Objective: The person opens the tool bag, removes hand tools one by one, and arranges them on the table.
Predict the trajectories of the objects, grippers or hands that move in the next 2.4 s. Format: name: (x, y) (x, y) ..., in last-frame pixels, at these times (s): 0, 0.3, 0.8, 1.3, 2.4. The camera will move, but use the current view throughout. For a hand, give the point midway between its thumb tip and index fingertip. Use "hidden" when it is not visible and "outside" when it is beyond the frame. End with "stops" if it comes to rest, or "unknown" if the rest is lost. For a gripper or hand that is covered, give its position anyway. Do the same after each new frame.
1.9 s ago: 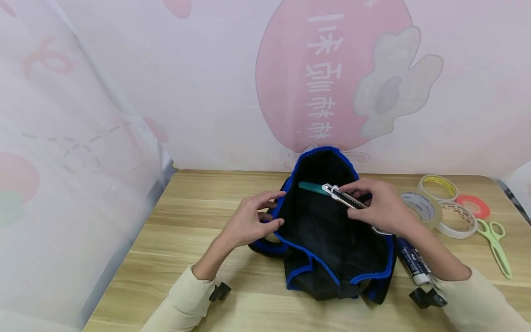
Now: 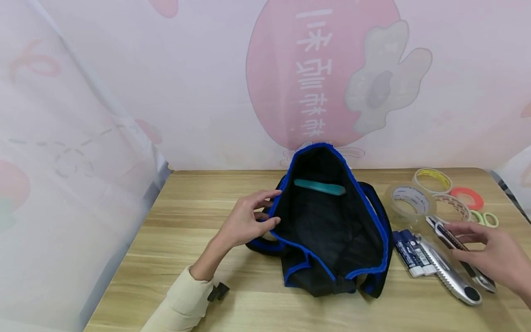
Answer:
right hand: (435, 239) (437, 244) (439, 240) (423, 223) unknown

